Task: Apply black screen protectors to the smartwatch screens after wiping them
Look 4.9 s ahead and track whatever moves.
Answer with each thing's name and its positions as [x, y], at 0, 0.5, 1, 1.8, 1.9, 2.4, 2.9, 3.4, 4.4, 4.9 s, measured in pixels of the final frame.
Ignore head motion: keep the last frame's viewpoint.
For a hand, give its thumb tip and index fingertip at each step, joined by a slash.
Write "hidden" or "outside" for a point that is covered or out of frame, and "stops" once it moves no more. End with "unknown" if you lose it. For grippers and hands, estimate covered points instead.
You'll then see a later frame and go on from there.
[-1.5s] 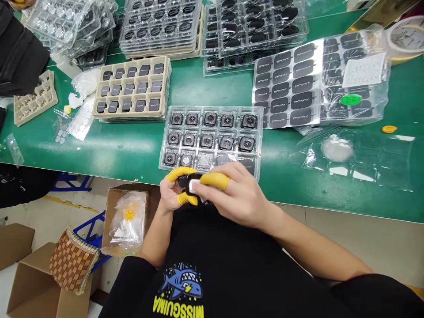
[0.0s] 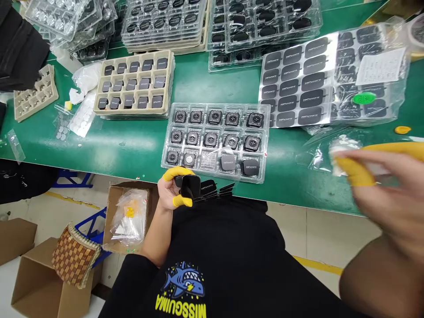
black smartwatch body: [191, 186] [198, 184] [205, 183] [211, 188] [203, 187] [197, 189] [222, 201] [225, 205] [228, 202] [223, 200]
small clear sheet of black screen protectors: [215, 192] [215, 192] [215, 192] [223, 196] [218, 193] [224, 184] hidden hidden hidden hidden
single black screen protector: [207, 184] [207, 184] [207, 184] [220, 185] [214, 183] [198, 158] [217, 174] [220, 180] [216, 176] [213, 180]
left hand: [188, 209]/[186, 173] [198, 206]/[195, 171] [205, 202]/[199, 169] [216, 209]/[207, 174] [209, 208]/[199, 173] [200, 210]/[195, 175] [229, 225]/[224, 187] [232, 225]/[228, 193] [235, 222]/[231, 191] [232, 222]/[224, 190]

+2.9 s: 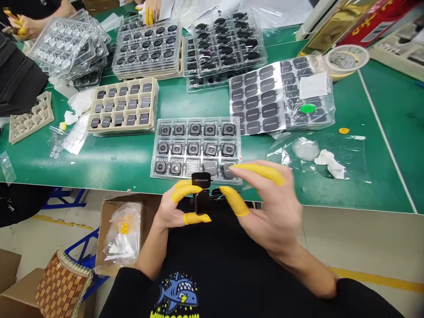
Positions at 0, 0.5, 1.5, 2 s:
right hand: [224, 187]/[226, 171] [212, 183]/[209, 180] [214, 177]/[207, 180] [212, 183]/[206, 188]

